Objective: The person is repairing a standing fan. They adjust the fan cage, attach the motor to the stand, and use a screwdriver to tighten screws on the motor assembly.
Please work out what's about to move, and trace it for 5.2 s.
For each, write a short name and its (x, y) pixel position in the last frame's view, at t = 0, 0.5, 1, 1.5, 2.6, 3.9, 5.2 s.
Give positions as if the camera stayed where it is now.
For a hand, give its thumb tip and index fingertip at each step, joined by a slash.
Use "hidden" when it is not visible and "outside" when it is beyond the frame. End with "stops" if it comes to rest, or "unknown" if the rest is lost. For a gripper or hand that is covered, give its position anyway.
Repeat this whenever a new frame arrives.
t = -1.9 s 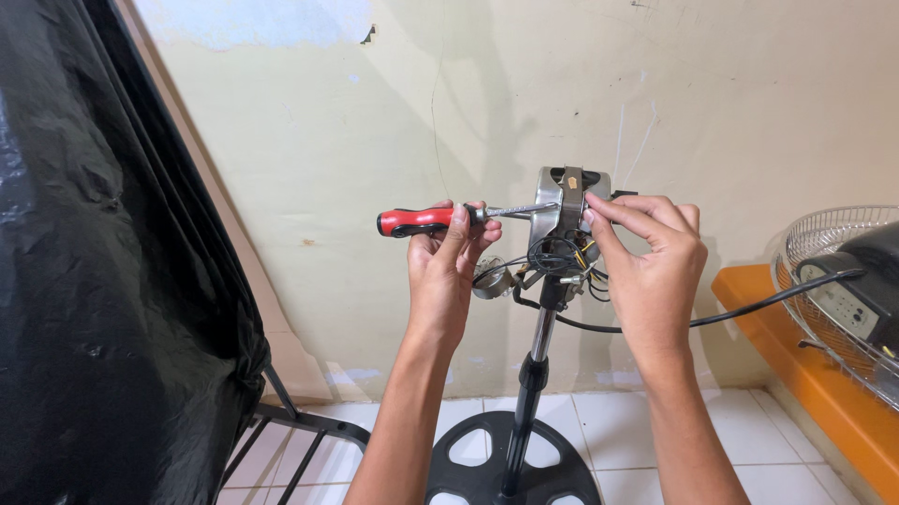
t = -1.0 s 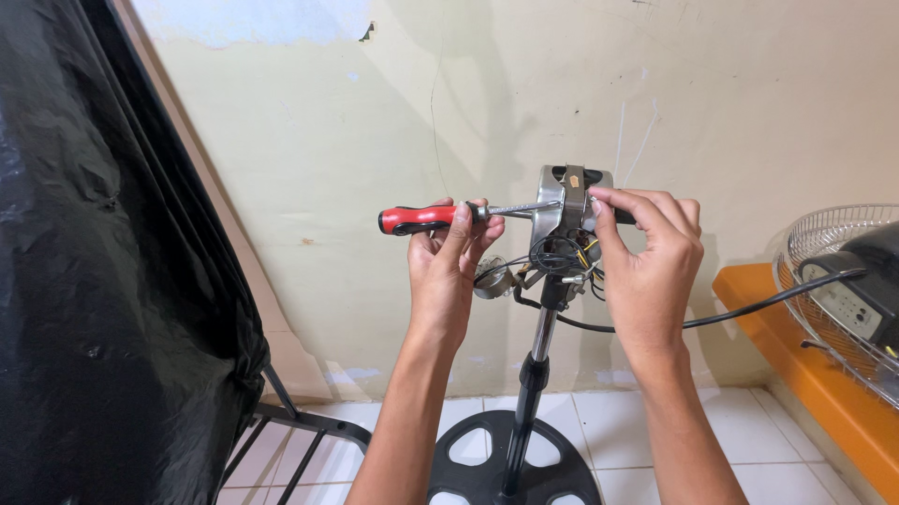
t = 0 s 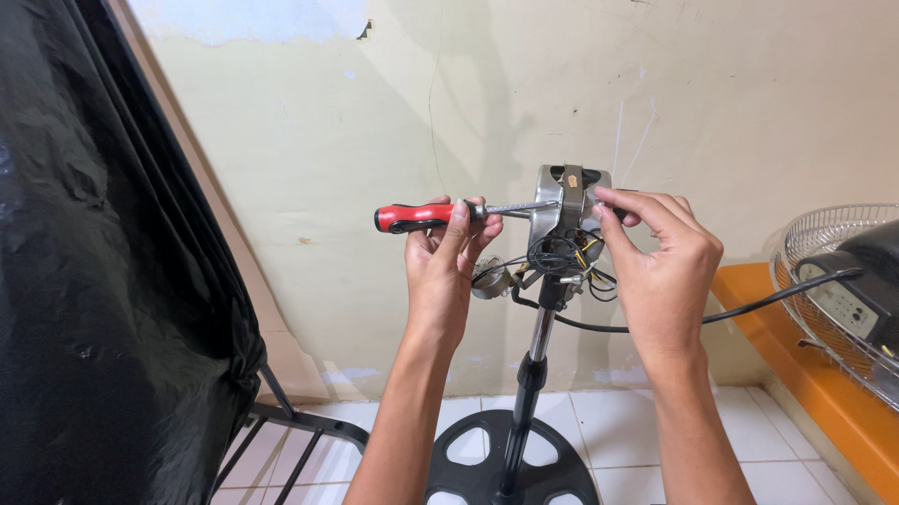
left hand: (457, 205)/(457, 200) (457, 204)/(454, 199) (457, 202)/(454, 199) (456, 201)/(453, 199) (460, 206)/(444, 195) (444, 200)/(413, 182) (438, 204)/(418, 197)

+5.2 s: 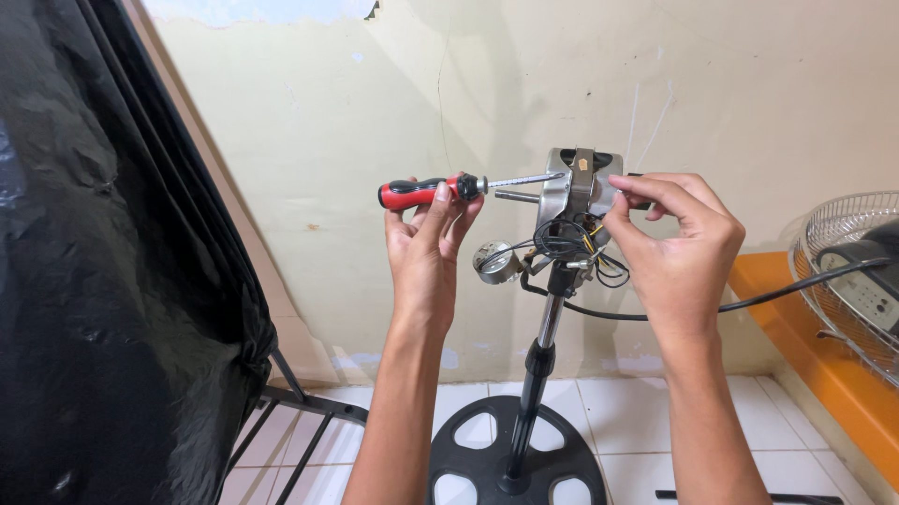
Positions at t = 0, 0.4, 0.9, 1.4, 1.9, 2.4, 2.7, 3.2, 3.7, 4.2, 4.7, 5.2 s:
red and black screwdriver: (465, 187) (546, 233) (687, 305) (840, 405) (873, 412) (723, 344) (619, 289) (505, 214) (470, 217) (461, 216) stops
small metal nut: hidden (663, 217) (836, 281) outside outside (825, 290) (726, 240) (615, 212) (576, 196) stops
left hand: (441, 190)/(422, 183) (527, 236)/(504, 229) (680, 328)/(640, 300) (842, 443)/(868, 384) (887, 447)/outside (736, 361)/(767, 312) (634, 296)/(656, 246) (511, 224)/(528, 172) (475, 225)/(496, 198) (472, 228)/(499, 204) stops
right hand: (617, 199)/(619, 173) (672, 227)/(669, 208) (842, 298)/(837, 269) outside outside (829, 305)/(837, 275) (729, 254)/(736, 231) (624, 222)/(618, 197) (579, 204)/(581, 180) (585, 210)/(584, 190) (573, 207)/(573, 183) (585, 211)/(584, 192)

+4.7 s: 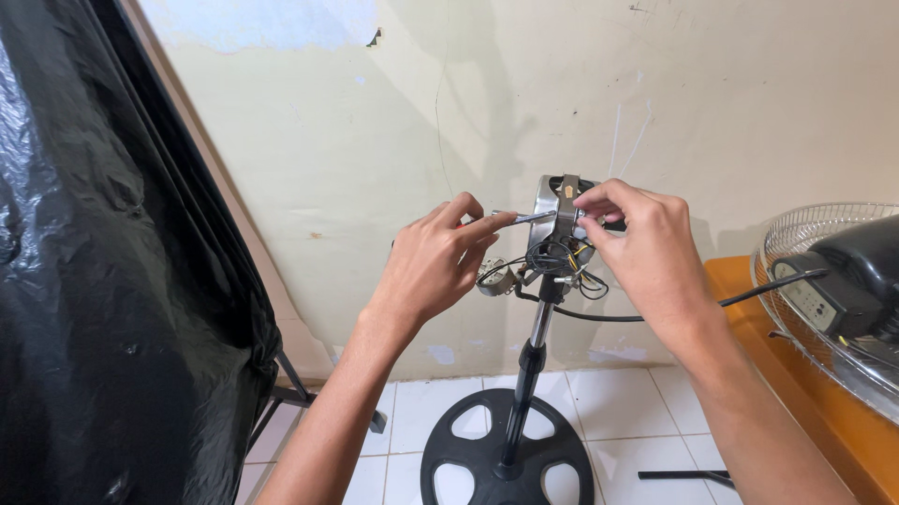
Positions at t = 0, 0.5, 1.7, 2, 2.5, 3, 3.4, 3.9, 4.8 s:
red and black screwdriver: (473, 227) (473, 228) (472, 225) (472, 210) (474, 220) (476, 209) (477, 207) (479, 215) (484, 214)
left hand: (490, 239)/(513, 217) (484, 239)/(509, 221) (484, 240)/(509, 219) (486, 218)/(517, 203) (491, 233)/(499, 222) (483, 231)/(485, 202) (486, 215)/(491, 203) (471, 232)/(484, 208) (473, 220)/(468, 209)
right hand: (580, 220)/(581, 198) (591, 224)/(591, 206) (583, 218)/(594, 201) (585, 216)/(597, 199) (584, 219)/(595, 202) (585, 229)/(598, 210) (589, 223)/(601, 205) (593, 227)/(607, 206) (596, 221)/(610, 207)

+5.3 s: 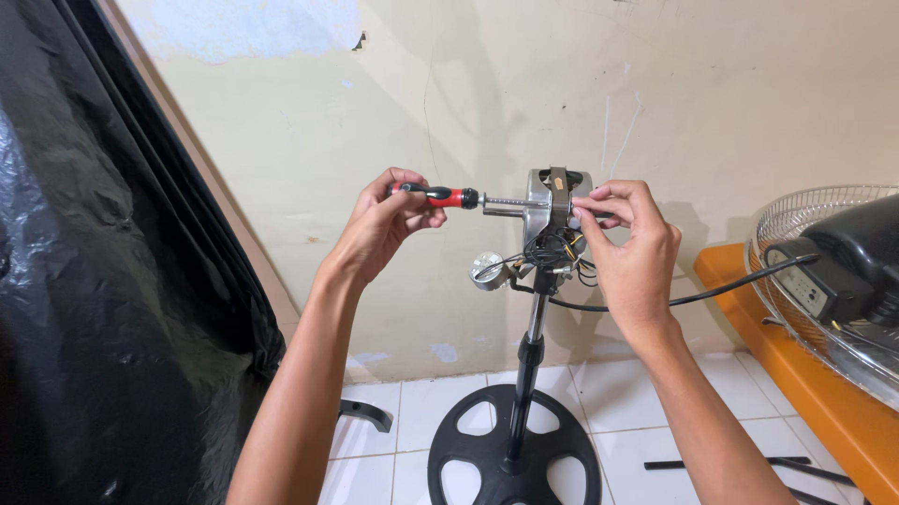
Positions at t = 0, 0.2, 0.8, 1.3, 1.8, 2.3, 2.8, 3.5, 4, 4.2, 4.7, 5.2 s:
left hand: (420, 191)/(422, 179) (417, 175)/(420, 173) (408, 169)/(414, 211) (399, 178)/(411, 192) (407, 183)/(405, 192) (408, 173)/(424, 205) (412, 175)/(428, 219) (411, 179)/(408, 203) (407, 177)/(407, 205) (411, 178)/(410, 201) (417, 183)/(421, 188) (406, 187)/(413, 186)

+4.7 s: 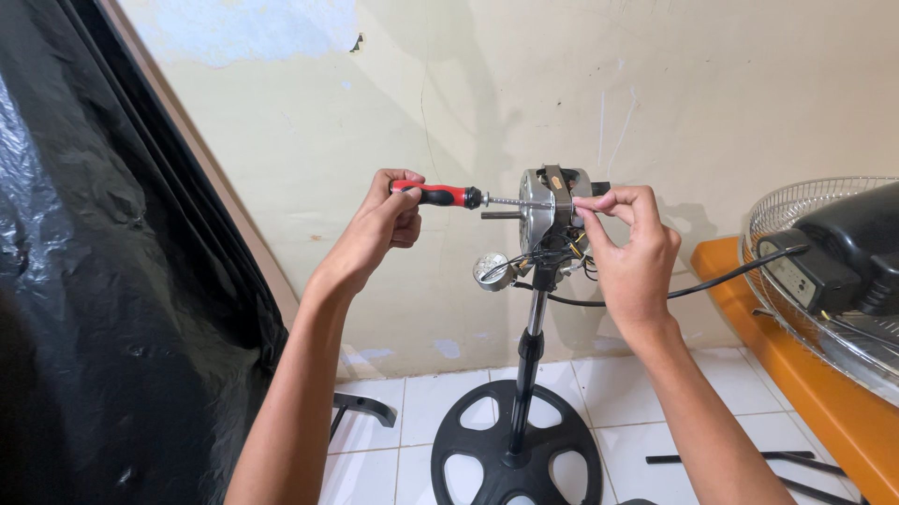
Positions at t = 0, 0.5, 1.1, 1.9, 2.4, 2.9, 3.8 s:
left hand: (415, 183)/(420, 188) (404, 186)/(412, 185) (404, 171)/(414, 200) (412, 176)/(418, 216) (417, 194)/(429, 191) (413, 196)/(416, 199) (418, 197)/(411, 204)
right hand: (585, 207)/(608, 200) (583, 208)/(605, 195) (581, 206)/(608, 191) (581, 214)/(581, 199) (582, 211)/(583, 199) (583, 209)/(586, 190) (586, 215)/(583, 199)

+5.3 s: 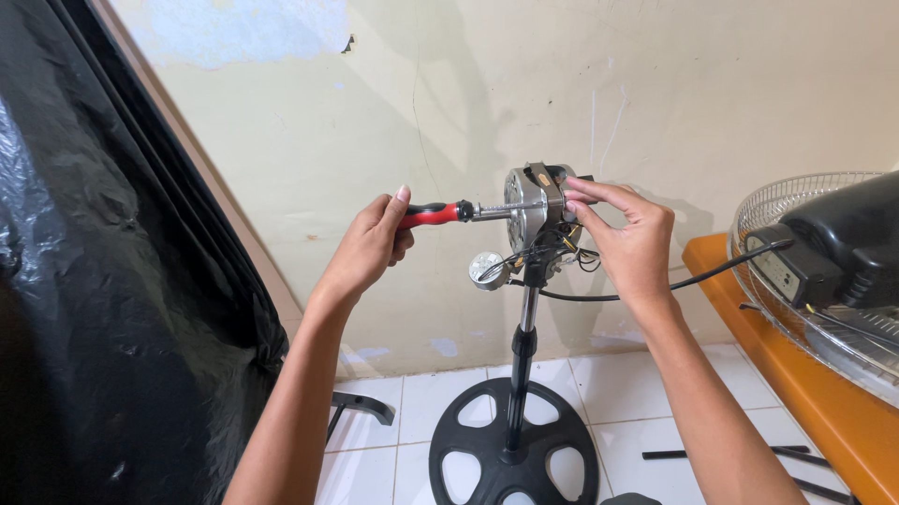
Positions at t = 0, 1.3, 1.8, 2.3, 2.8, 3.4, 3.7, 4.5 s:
left hand: (404, 188)/(411, 228) (409, 205)/(423, 209) (409, 201)/(421, 206) (416, 202)/(427, 194) (412, 193)/(412, 215) (419, 200)/(418, 232) (429, 217)/(428, 203) (458, 240)/(443, 209)
right hand: (571, 205)/(572, 176) (573, 199)/(572, 181) (570, 202)/(568, 187) (565, 203)/(570, 195) stops

